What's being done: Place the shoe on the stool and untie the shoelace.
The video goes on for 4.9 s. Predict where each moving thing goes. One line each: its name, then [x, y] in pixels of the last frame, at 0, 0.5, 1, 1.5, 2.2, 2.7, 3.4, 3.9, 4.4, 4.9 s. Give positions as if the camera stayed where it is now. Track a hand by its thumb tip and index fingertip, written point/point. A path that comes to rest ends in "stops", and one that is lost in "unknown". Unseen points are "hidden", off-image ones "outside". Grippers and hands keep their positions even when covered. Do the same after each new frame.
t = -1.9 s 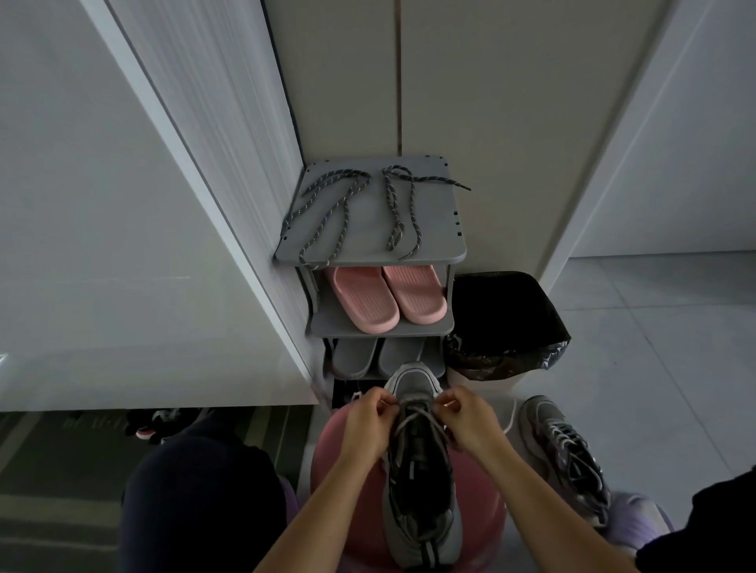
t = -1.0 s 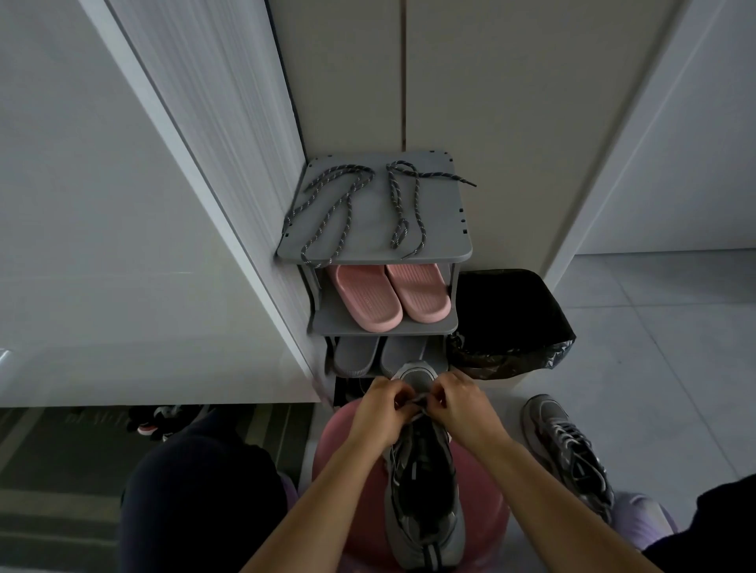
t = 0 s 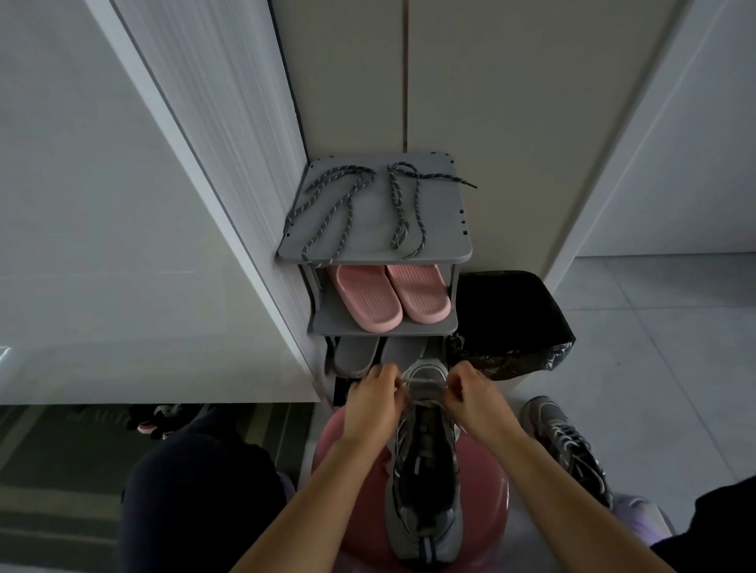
white shoelace: [424, 385] [426, 374] [426, 380] [432, 358] [433, 361] [447, 362] [434, 404] [436, 404] [415, 400] [431, 398]
left hand: [407, 382]/[399, 378] [397, 371]/[389, 377] [366, 365]/[360, 381] [411, 384]/[404, 392] [395, 364]/[394, 358] [422, 403]/[415, 398] [401, 378]/[402, 380] [418, 384]/[414, 385] [314, 365]/[316, 364] [407, 382]/[404, 392]
right hand: [442, 388]/[449, 387] [449, 382]/[457, 386] [479, 379]/[485, 387] [438, 388]/[444, 408] [466, 380]/[465, 387] [433, 396]/[441, 411] [469, 388]/[467, 398] [450, 393]/[450, 394] [494, 389]/[491, 395] [464, 384]/[459, 398]

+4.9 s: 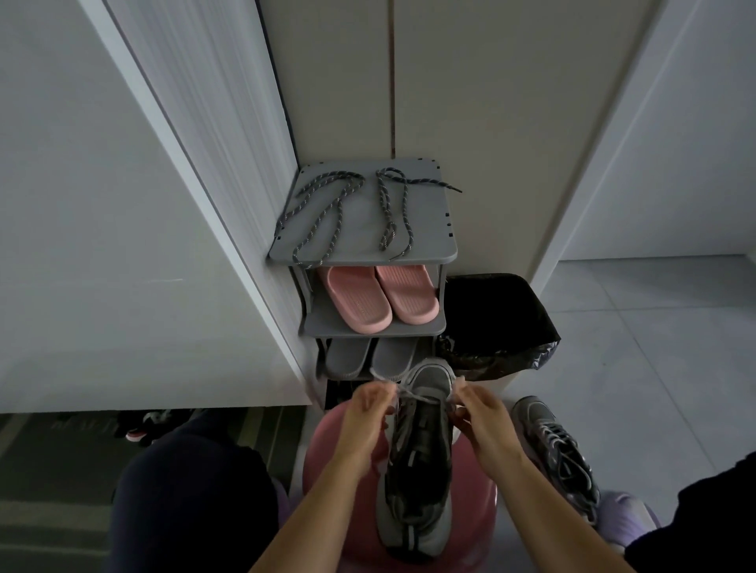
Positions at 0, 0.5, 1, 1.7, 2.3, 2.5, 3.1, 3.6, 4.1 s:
gray sneaker: [417, 460] [412, 478] stops
white shoelace: [421, 396] [409, 418] [405, 414] [405, 415] [419, 413] [423, 413] [422, 410] [432, 404] [433, 412]
left hand: [397, 380]/[394, 391] [392, 415]/[394, 425] [376, 407]/[374, 410] [387, 404]/[384, 404] [384, 403]/[386, 409] [385, 404]/[383, 408] [383, 404]/[383, 408] [383, 404]/[382, 406] [369, 401]/[372, 403]
right hand: [452, 381]/[447, 395] [428, 425]/[424, 425] [441, 407]/[437, 416] [450, 398]/[446, 408] [452, 400]/[444, 405] [442, 397]/[436, 401] [424, 407]/[423, 413] [427, 406]/[427, 409] [460, 404]/[460, 408]

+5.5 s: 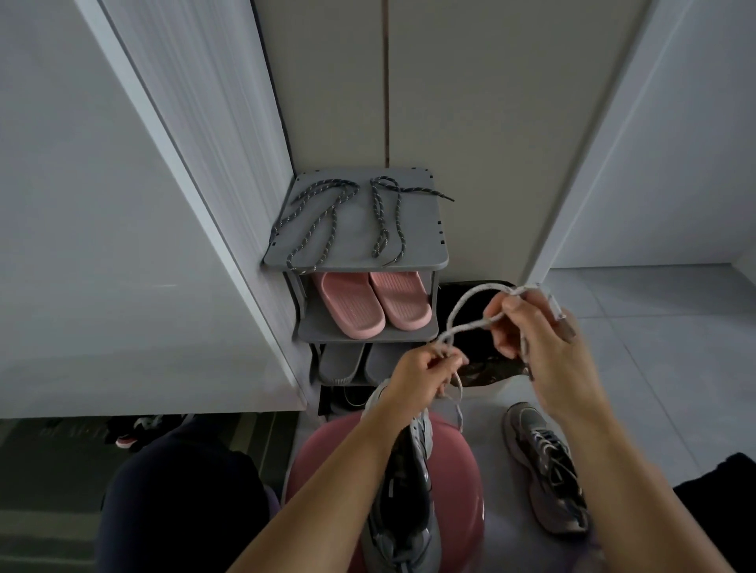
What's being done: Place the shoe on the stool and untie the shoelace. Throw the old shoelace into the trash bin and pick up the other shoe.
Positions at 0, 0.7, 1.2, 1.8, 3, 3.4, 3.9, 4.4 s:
gray sneaker: [402, 482] [407, 468] [413, 450] [459, 433] [396, 494] [331, 503] [307, 507] [307, 507]
gray sneaker: [547, 468] [547, 468] [547, 468] [552, 458] [463, 472] [409, 473] [418, 483] [405, 480]
white shoelace: [470, 324] [493, 319] [483, 303] [483, 303] hidden hidden hidden hidden
white shoelace: [550, 452] [550, 452] [550, 452] [550, 452] [470, 426] [403, 435] [408, 427] [402, 454]
left hand: [457, 356]/[463, 357] [410, 426]/[389, 394] [407, 416]/[391, 396] [419, 397]/[404, 387] [370, 445]/[367, 406] [319, 446]/[310, 415] [409, 471]/[408, 466] [394, 557]/[431, 491]
right hand: [503, 296]/[486, 315] [501, 271]/[498, 283] [517, 268]/[526, 281] [546, 473]/[555, 479] [457, 572]/[474, 540] outside/[410, 551] [416, 434]/[422, 434] [424, 430]/[426, 439]

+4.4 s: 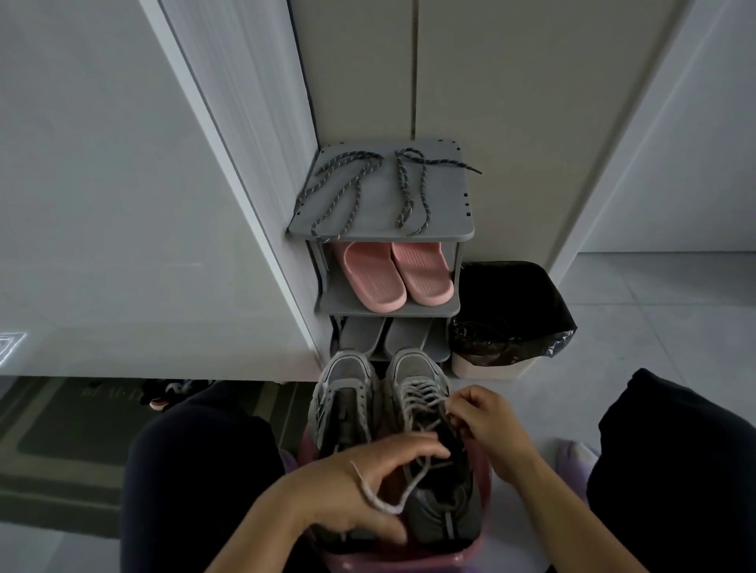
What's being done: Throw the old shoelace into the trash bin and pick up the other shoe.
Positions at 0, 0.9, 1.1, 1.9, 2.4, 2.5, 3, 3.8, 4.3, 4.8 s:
white shoelace: [422, 423] [423, 411] [422, 408] [423, 396] [423, 395] [424, 394] [423, 393] [404, 385] [414, 391] [417, 397]
left hand: [411, 516]/[450, 456] [405, 392]/[397, 396] [407, 399]/[404, 402] [401, 390]/[387, 386] [390, 395]/[373, 402] [400, 399]/[388, 409] [410, 409]/[399, 403] [337, 357]/[334, 364] [398, 379]/[395, 385] [392, 386]/[395, 383]
right hand: [444, 402]/[446, 411] [444, 401]/[448, 409] [440, 406]/[445, 414] [459, 394]/[458, 399] [467, 387]/[462, 393] [439, 412]/[438, 412] [436, 406]/[436, 409] [434, 423]/[445, 403] [441, 394]/[444, 410] [441, 396]/[449, 399]

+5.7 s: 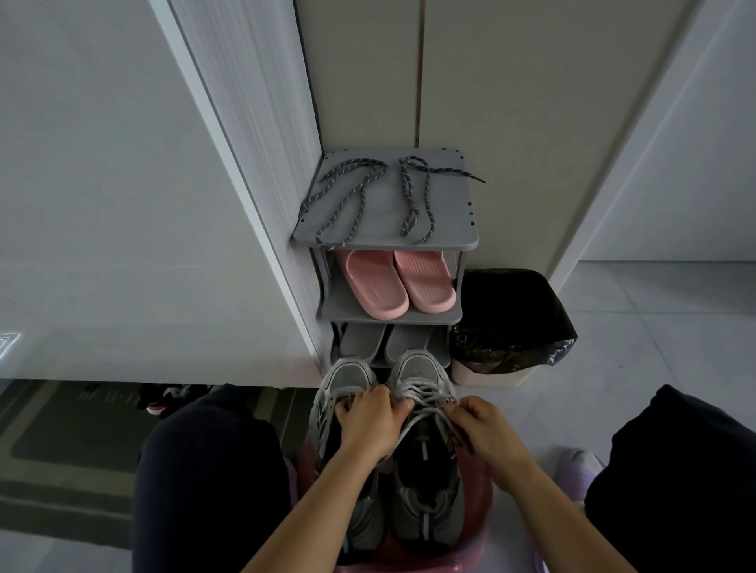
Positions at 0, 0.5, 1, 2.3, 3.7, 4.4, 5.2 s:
white shoelace: [423, 406] [422, 407] [426, 402] [426, 396] [424, 394] [410, 389] [409, 383]
left hand: [407, 392]/[391, 400] [382, 386]/[367, 390] [399, 425]/[403, 409] [374, 389]/[375, 397] [387, 402]/[399, 403] [409, 395]/[408, 392] [399, 391]/[405, 399]
right hand: [443, 401]/[452, 421] [458, 400]/[463, 413] [444, 403]/[443, 412] [472, 394]/[464, 401] [477, 396]/[464, 407] [436, 397]/[436, 403] [445, 396]/[440, 407]

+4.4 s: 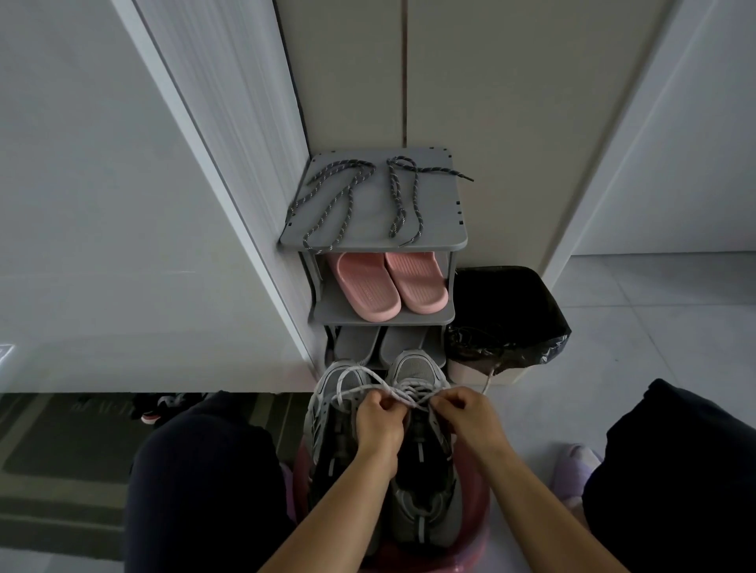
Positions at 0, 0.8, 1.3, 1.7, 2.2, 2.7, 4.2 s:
white shoelace: [404, 391] [403, 386] [404, 384] [415, 395] [425, 400] stops
left hand: [403, 397]/[402, 394] [393, 394]/[399, 402] [399, 394]/[402, 401] [393, 406]/[401, 413] [383, 398]/[387, 401] [376, 399]/[386, 401] [394, 403]/[406, 412]
right hand: [430, 399]/[430, 405] [440, 397]/[434, 408] [440, 396]/[439, 409] [457, 395]/[444, 413] [471, 395]/[454, 409] [474, 397]/[468, 407] [447, 411]/[458, 429]

